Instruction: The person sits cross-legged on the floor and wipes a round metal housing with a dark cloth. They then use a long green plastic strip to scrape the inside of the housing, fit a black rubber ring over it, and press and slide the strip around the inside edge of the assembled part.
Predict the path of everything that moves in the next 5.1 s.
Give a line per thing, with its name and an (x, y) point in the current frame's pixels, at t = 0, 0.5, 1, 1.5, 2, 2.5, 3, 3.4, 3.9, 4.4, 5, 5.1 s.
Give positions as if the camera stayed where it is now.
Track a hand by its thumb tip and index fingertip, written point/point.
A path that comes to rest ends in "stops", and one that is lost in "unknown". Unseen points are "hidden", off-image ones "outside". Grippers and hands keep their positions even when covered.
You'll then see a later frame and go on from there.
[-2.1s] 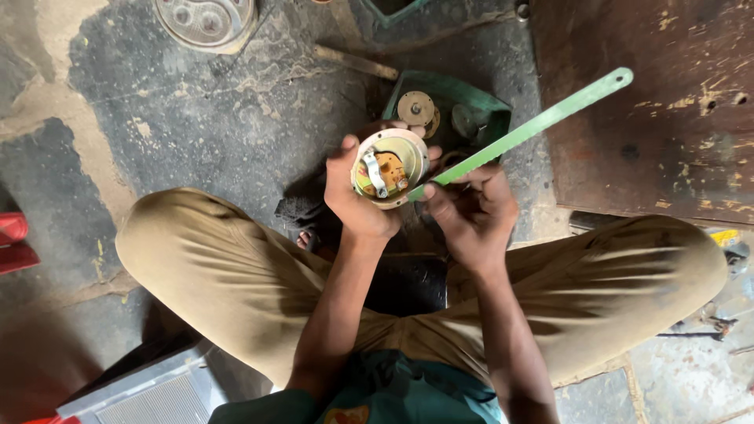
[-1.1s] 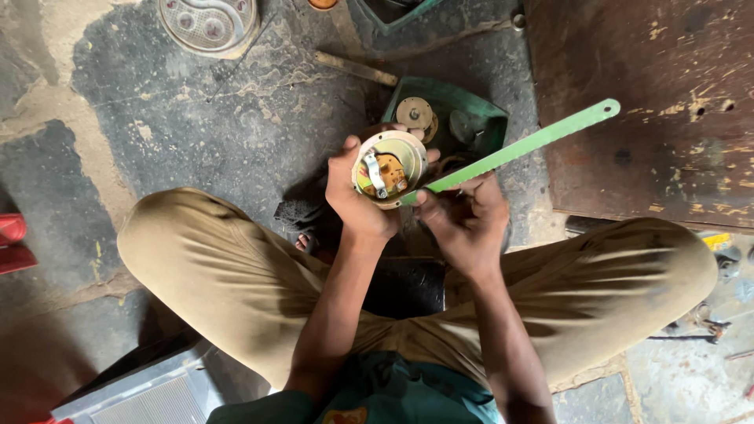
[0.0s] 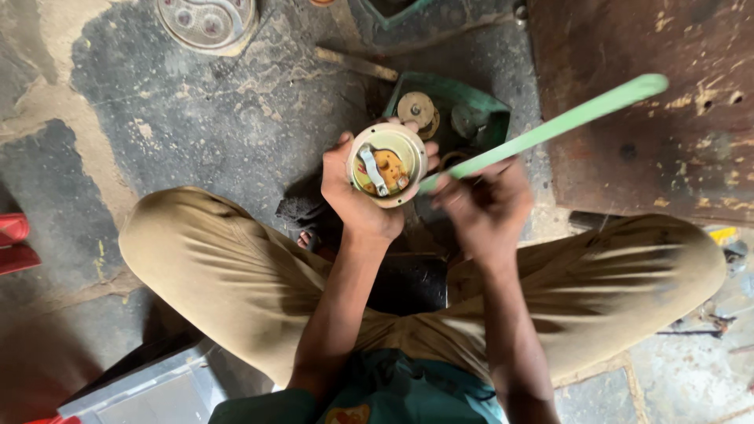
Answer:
round metal housing: (388, 165) (386, 162) (389, 162) (396, 169) (391, 152) (422, 164) (402, 164) (396, 156) stops
long green strip (hacksaw blade): (543, 133) (538, 135) (542, 124) (564, 116) (531, 130) (600, 119) (575, 116) (523, 129) (528, 138) (514, 148) (525, 124) (542, 119)
left hand: (343, 141)/(396, 122) (343, 138)/(395, 120) (347, 138)/(400, 122) (357, 136)/(412, 130) (335, 135)/(388, 109) (363, 136)/(434, 126) (360, 134)/(410, 123) (355, 132)/(405, 120) (355, 132)/(405, 121) (346, 131)/(398, 119) stops
right hand: (440, 184)/(457, 168) (434, 183)/(451, 171) (441, 176)/(461, 163) (462, 172)/(487, 163) (442, 182)/(461, 171) (486, 157)/(508, 152) (467, 166)/(479, 159) (446, 170)/(456, 165) (440, 174)/(453, 169) (432, 178)/(444, 171) (441, 172)/(444, 171) (450, 168)/(458, 167)

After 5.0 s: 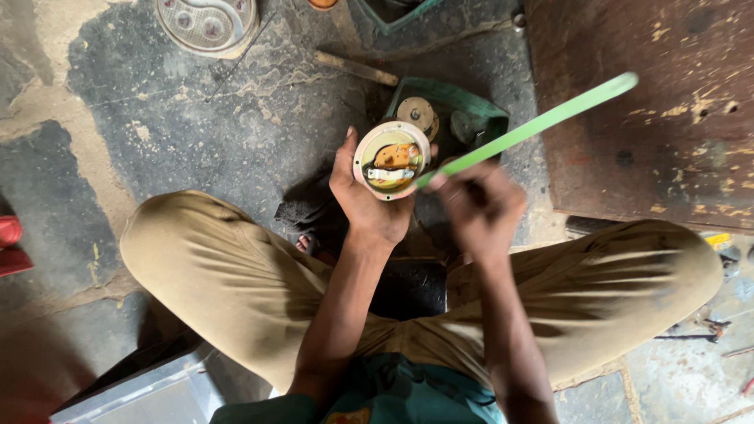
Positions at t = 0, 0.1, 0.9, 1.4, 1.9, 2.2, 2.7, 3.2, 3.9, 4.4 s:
round metal housing: (391, 160) (392, 162) (404, 162) (398, 159) (389, 161) (397, 164) (411, 176) (409, 177) (397, 175) (395, 168)
long green strip (hacksaw blade): (525, 131) (543, 126) (538, 119) (526, 127) (522, 133) (531, 126) (529, 139) (561, 146) (547, 146) (547, 150)
left hand: (347, 137)/(400, 126) (347, 137)/(402, 126) (361, 133)/(408, 129) (348, 141)/(413, 118) (340, 146)/(397, 125) (350, 148)/(398, 127) (373, 167)/(410, 139) (371, 171)/(411, 146) (352, 163)/(391, 135) (348, 154)/(389, 128)
right hand: (442, 177)/(445, 176) (452, 173)/(459, 172) (458, 169)/(466, 167) (443, 177)/(456, 172) (442, 181)/(459, 177) (450, 177)/(461, 174) (449, 183)/(467, 177) (464, 181)/(473, 176) (450, 185)/(462, 182) (452, 190)/(468, 185)

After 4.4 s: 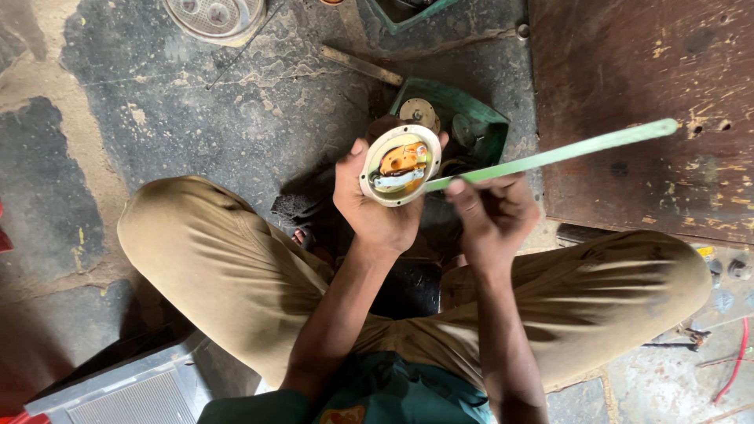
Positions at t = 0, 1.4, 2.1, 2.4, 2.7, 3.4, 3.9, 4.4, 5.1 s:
round metal housing: (401, 165) (453, 170) (447, 167) (440, 163) (434, 161) (427, 154) (430, 151) (419, 145) (440, 163)
long green strip (hacksaw blade): (550, 155) (623, 144) (618, 146) (615, 141) (602, 148) (550, 158) (535, 159) (527, 162) (471, 247)
left hand: (355, 149)/(397, 125) (403, 152)/(450, 139) (410, 138)/(445, 129) (404, 136)/(440, 128) (394, 137)/(430, 126) (380, 138)/(418, 120) (381, 140)/(420, 122) (362, 132)/(409, 116) (358, 136)/(445, 120)
right hand: (455, 191)/(470, 186) (522, 179)/(542, 178) (503, 175)/(517, 171) (500, 172)/(510, 169) (482, 178)/(498, 171) (456, 184)/(466, 178) (454, 182)/(465, 178) (449, 187)/(459, 185) (434, 214)/(436, 210)

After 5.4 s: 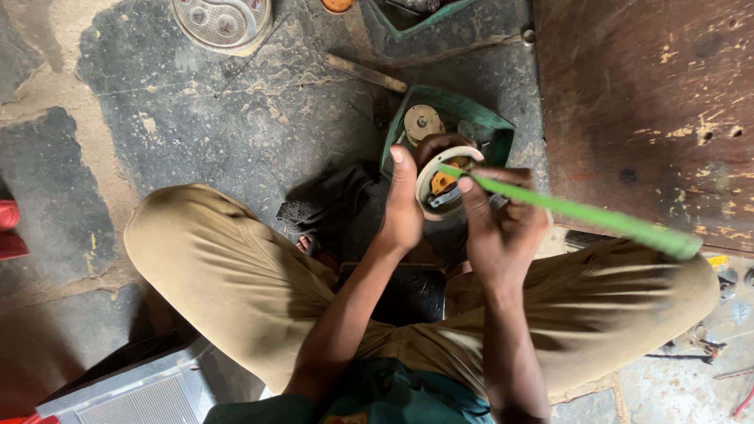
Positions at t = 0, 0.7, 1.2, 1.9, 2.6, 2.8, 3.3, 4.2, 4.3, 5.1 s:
round metal housing: (449, 183) (448, 192) (448, 192) (440, 197) (440, 204) (430, 190) (428, 175) (414, 152) (402, 141) (341, 134)
long green strip (hacksaw blade): (565, 207) (553, 195) (556, 190) (540, 179) (534, 188) (568, 210) (565, 187) (629, 212) (640, 214) (631, 215)
left hand: (386, 151)/(462, 144) (383, 157)/(467, 158) (382, 161)/(463, 158) (382, 149)/(465, 166) (397, 144)/(459, 171) (385, 136)/(452, 162) (385, 136)/(433, 133) (367, 137)/(405, 119) (371, 127)/(387, 107) (366, 139)/(350, 100)
right hand: (465, 187)/(479, 178) (453, 190)/(467, 182) (456, 185)/(464, 179) (444, 195)/(449, 185) (438, 197)/(449, 190) (465, 192)/(472, 185) (470, 189)/(474, 182) (547, 191)/(540, 212) (568, 193)/(562, 205) (553, 194)/(551, 198)

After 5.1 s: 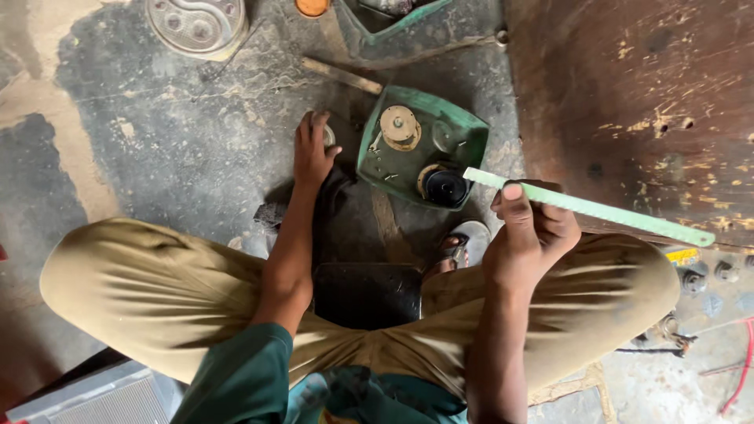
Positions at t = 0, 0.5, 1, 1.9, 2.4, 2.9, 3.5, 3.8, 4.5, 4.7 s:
round metal housing: (322, 137) (317, 137) (314, 141) (405, 146) (388, 155) (380, 157) (370, 141) (381, 150) (383, 163) (390, 165)
long green strip (hacksaw blade): (588, 207) (591, 207) (581, 203) (450, 117) (459, 118) (491, 154) (552, 243) (522, 180) (445, 274) (451, 269)
left hand: (347, 141)/(328, 103) (337, 142)/(317, 114) (332, 145)/(307, 110) (422, 166)/(411, 115) (350, 119)/(401, 116) (373, 156)/(377, 109) (349, 135)/(349, 120) (351, 126)/(358, 121) (358, 141)/(376, 124) (368, 144)/(382, 129)
right hand: (514, 188)/(513, 193) (517, 184)/(516, 192) (504, 185)/(506, 189) (441, 147)/(430, 153) (434, 174)/(436, 154) (457, 202)/(443, 181) (489, 209)/(480, 206) (457, 177)/(472, 171) (403, 212)/(398, 196) (406, 196)/(403, 189)

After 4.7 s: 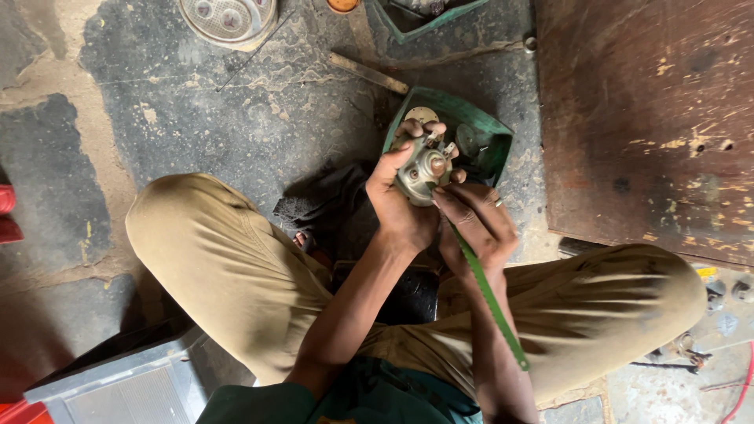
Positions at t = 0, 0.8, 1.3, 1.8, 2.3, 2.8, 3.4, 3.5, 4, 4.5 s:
round metal housing: (423, 168) (430, 174) (427, 171) (424, 170) (421, 169) (418, 167) (417, 169) (413, 168) (411, 169) (405, 168)
long green strip (hacksaw blade): (477, 276) (600, 151) (576, 141) (574, 144) (566, 148) (563, 136) (572, 166) (570, 168) (569, 167) (547, 181)
left hand: (403, 146)/(417, 132) (404, 158)/(441, 137) (407, 155)/(426, 131) (403, 156)/(417, 133) (401, 154)/(417, 135) (401, 152)/(412, 130) (397, 153)/(409, 137) (392, 150)/(404, 134) (391, 150)/(401, 132) (385, 150)/(394, 134)
right hand: (435, 200)/(434, 193) (474, 185)/(470, 188) (465, 179)/(463, 189) (465, 173)/(460, 183) (457, 173)/(453, 184) (456, 168)/(453, 181) (463, 178)/(456, 180) (452, 179)/(448, 186) (453, 170)/(452, 176) (434, 181)/(435, 183)

